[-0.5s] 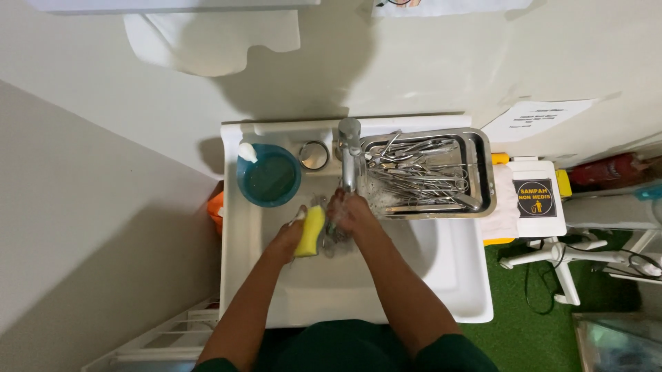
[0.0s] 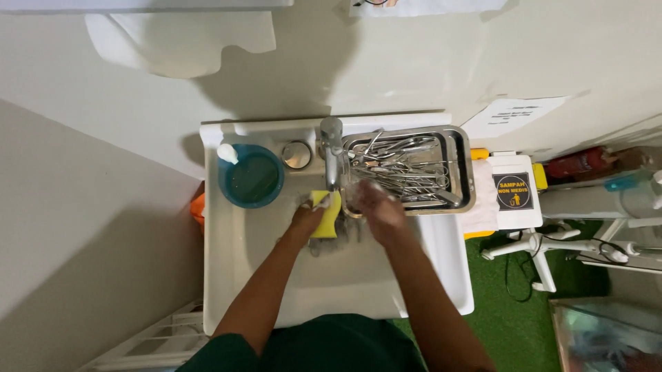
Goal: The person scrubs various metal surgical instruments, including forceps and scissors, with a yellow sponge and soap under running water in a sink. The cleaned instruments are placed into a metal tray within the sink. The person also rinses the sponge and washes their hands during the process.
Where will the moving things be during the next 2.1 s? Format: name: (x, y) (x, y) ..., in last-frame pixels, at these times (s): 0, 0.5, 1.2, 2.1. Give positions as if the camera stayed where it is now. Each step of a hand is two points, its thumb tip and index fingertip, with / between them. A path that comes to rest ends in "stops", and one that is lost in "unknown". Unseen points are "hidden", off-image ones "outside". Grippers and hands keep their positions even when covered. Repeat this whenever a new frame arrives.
left hand: (316, 201)/(313, 212) (315, 212)/(306, 210) (324, 192)/(316, 211) (321, 202)/(333, 210)
right hand: (352, 196)/(351, 186) (340, 189)/(331, 191) (365, 189)/(353, 186) (322, 215)/(332, 209)

